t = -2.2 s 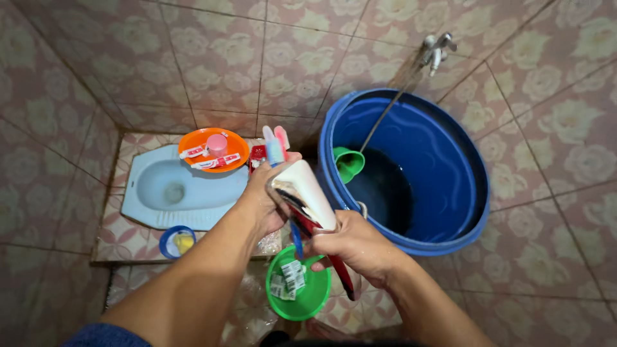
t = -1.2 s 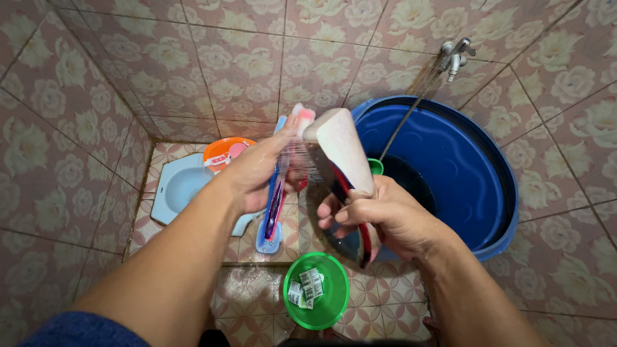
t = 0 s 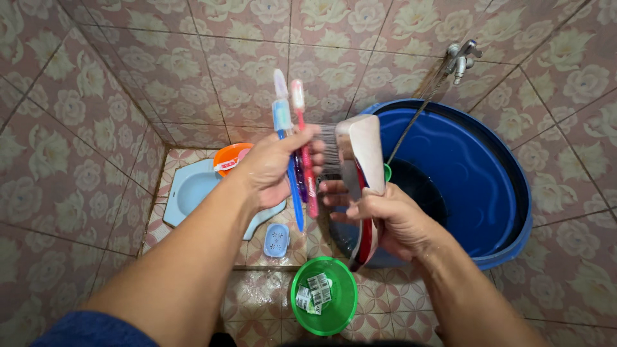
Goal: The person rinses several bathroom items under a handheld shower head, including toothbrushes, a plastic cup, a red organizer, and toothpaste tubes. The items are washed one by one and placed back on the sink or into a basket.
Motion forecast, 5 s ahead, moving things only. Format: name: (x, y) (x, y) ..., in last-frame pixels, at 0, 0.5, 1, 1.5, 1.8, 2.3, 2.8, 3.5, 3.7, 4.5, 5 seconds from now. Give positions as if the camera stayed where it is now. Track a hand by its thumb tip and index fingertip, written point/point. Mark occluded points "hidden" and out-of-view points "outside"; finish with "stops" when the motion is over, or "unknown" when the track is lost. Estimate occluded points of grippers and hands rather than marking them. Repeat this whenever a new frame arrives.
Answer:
chrome handheld shower head: (364, 175) (347, 182) (371, 171) (337, 174) (316, 166) (307, 193) (299, 177) (296, 161) (294, 171) (349, 171) (354, 147)
bunch of toothbrushes: (297, 154) (300, 143) (284, 195) (283, 182) (276, 183) (270, 205) (252, 199) (228, 159) (240, 134) (247, 138) (254, 160)
left hand: (313, 123)/(321, 130) (316, 119)/(323, 131) (312, 187)/(304, 190) (298, 139)/(296, 157) (285, 129)/(284, 151) (311, 182)/(292, 165) (296, 171)/(285, 162) (232, 134)/(243, 127) (246, 105)/(253, 94) (246, 113)/(258, 100) (262, 165)/(272, 160)
right hand: (355, 211)/(336, 178) (336, 226)/(354, 216) (358, 199)/(356, 196) (338, 182)/(322, 187) (326, 147)/(298, 169) (302, 139)/(287, 145) (275, 152)/(274, 151) (276, 168)/(282, 189) (294, 201)/(292, 205) (358, 197)/(340, 198) (356, 163)/(341, 177)

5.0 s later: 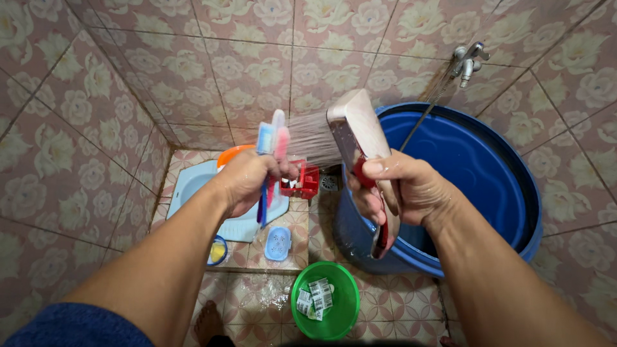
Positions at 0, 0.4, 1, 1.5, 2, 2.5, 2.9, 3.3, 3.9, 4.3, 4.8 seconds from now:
chrome handheld shower head: (369, 154) (371, 153) (359, 156) (357, 160) (356, 163) (355, 163) (367, 168) (365, 177) (354, 192) (355, 176) (316, 208)
bunch of toothbrushes: (271, 169) (276, 167) (265, 151) (259, 147) (266, 161) (272, 183) (283, 188) (275, 185) (254, 155) (288, 187) (305, 208)
left hand: (278, 173)/(288, 169) (283, 172)/(293, 174) (269, 134)/(280, 125) (259, 134)/(271, 124) (271, 147)/(285, 137) (282, 183)/(288, 179) (294, 189)/(298, 184) (277, 171)/(297, 162) (253, 112)/(261, 125) (303, 144)/(301, 168) (320, 193)/(321, 198)
right hand: (372, 169)/(356, 184) (374, 165)/(360, 185) (364, 170)/(354, 186) (360, 175)/(351, 189) (357, 177)/(349, 190) (356, 174)/(349, 190) (368, 175)/(360, 189) (378, 195)/(366, 212) (370, 212)/(350, 215) (351, 185)/(338, 183) (311, 220)/(297, 214)

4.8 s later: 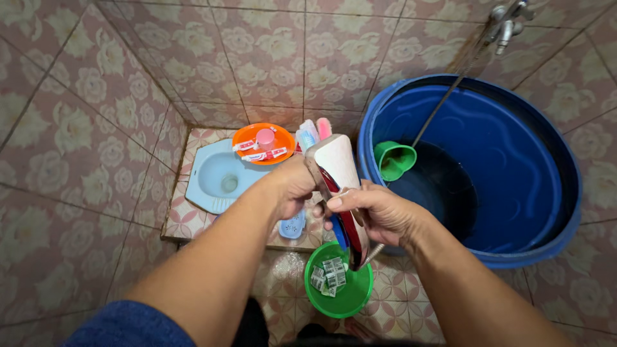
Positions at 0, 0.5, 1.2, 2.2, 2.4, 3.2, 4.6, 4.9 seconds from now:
chrome handheld shower head: (340, 189) (343, 173) (305, 153) (310, 142) (318, 134) (377, 114) (331, 179) (306, 188)
bunch of toothbrushes: (328, 188) (332, 190) (308, 172) (308, 161) (318, 155) (384, 166) (351, 230) (341, 249)
pink plastic cup: (265, 138) (265, 138) (273, 139) (282, 145) (287, 136) (314, 95) (227, 224) (226, 230)
left hand: (344, 172)/(345, 177) (314, 117)/(339, 125) (288, 156)/(290, 160) (278, 159)/(277, 152) (285, 154)/(287, 141) (318, 145)/(301, 65) (249, 200)/(279, 187) (230, 191)/(266, 203)
right hand: (335, 202)/(318, 194) (333, 179)/(321, 184) (296, 164)/(297, 165) (303, 149)/(301, 154) (312, 139)/(311, 150) (365, 142)/(357, 149) (344, 233)/(331, 224) (327, 247)/(327, 247)

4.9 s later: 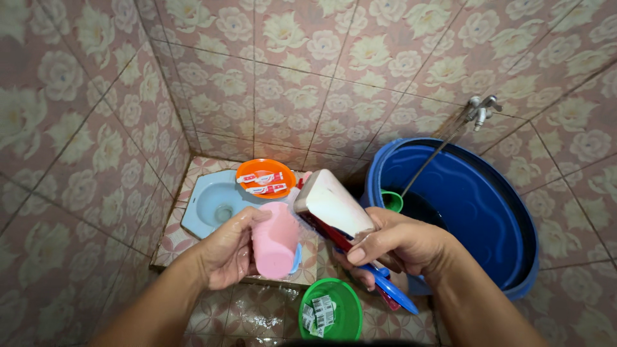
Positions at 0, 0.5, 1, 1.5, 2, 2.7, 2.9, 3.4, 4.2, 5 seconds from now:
chrome handheld shower head: (342, 217) (328, 216) (333, 218) (347, 210) (365, 206) (388, 199) (385, 194) (375, 184) (370, 188) (361, 192)
bunch of toothbrushes: (364, 262) (352, 262) (351, 260) (358, 251) (364, 242) (368, 222) (368, 219) (364, 215) (369, 227) (370, 228)
pink plastic cup: (276, 240) (265, 218) (279, 217) (292, 206) (303, 206) (296, 174) (281, 160) (298, 187) (300, 168) (309, 182)
left hand: (265, 212)/(287, 225) (247, 191)/(273, 210) (287, 247)/(275, 194) (286, 236)/(287, 184) (296, 240)/(289, 160) (272, 151)/(298, 153) (250, 141)/(290, 147) (301, 159)/(317, 170) (304, 203)/(294, 145) (302, 216)/(305, 159)
right hand: (357, 259)/(352, 261) (341, 255)/(344, 260) (341, 250)/(342, 259) (351, 242)/(344, 245) (366, 235)/(356, 235) (397, 229)/(371, 224) (397, 226)/(371, 225) (380, 219)/(349, 203) (369, 207)/(350, 196) (356, 220)/(350, 218)

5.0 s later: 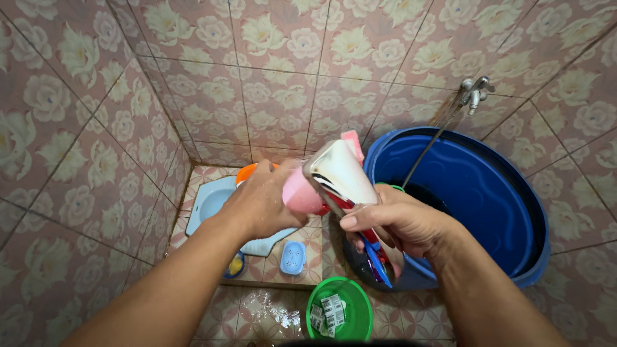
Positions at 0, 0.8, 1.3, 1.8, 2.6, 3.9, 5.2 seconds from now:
chrome handheld shower head: (352, 196) (367, 198) (353, 193) (351, 196) (373, 187) (357, 190) (355, 175)
pink plastic cup: (303, 191) (292, 178) (283, 197) (285, 181) (291, 182) (301, 185) (279, 195)
left hand: (300, 225)/(297, 169) (271, 167)/(293, 157) (269, 160)/(295, 177) (287, 211)/(284, 148) (288, 216)/(287, 144) (301, 215)/(293, 157) (300, 196)/(280, 167)
right hand: (348, 223)/(344, 222) (379, 235)/(349, 223) (365, 230)/(344, 225) (353, 223)/(343, 222) (383, 215)/(359, 212) (364, 216)/(349, 215) (365, 206)/(340, 193)

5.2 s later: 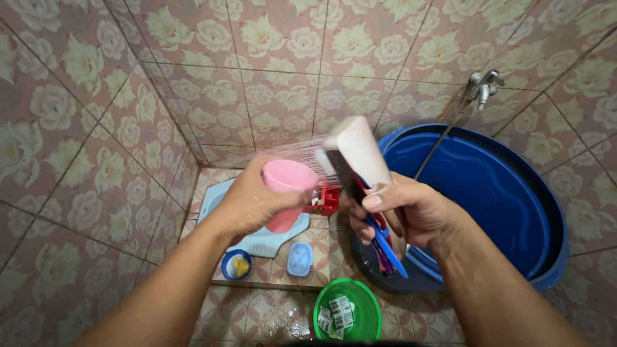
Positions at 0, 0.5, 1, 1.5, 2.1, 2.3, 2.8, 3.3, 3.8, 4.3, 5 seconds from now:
chrome handheld shower head: (364, 173) (377, 194) (351, 235) (329, 271) (304, 280) (297, 279) (285, 280) (284, 277) (285, 273) (289, 265) (330, 251)
bunch of toothbrushes: (369, 220) (371, 226) (349, 262) (341, 280) (317, 286) (309, 285) (298, 283) (293, 284) (294, 281) (295, 287) (324, 279)
pink plastic cup: (287, 193) (309, 220) (297, 203) (289, 249) (266, 266) (263, 269) (261, 276) (262, 277) (262, 277) hidden hidden
small blue bowl with yellow sponge: (236, 265) (236, 265) (236, 265) (236, 265) (236, 265) (236, 265) (236, 265) (237, 283) (226, 282) (217, 273) (217, 273)
left hand: (309, 195)/(288, 166) (305, 190)/(316, 197) (308, 209)/(270, 183) (265, 238)/(284, 251) (273, 283)/(249, 266) (267, 291)/(256, 270) (265, 301)/(257, 280) (242, 295)/(245, 288) (220, 299)/(223, 294) (270, 266)/(281, 286) (324, 246)/(337, 254)
right hand: (374, 204)/(348, 192) (372, 205)/(362, 214) (342, 247)/(338, 249) (318, 288)/(318, 288) (301, 297)/(303, 300) (295, 295)/(295, 293) (284, 293)/(289, 293) (281, 287)/(283, 290) (283, 284)/(285, 287) (291, 280)/(288, 281) (334, 269)/(320, 266)

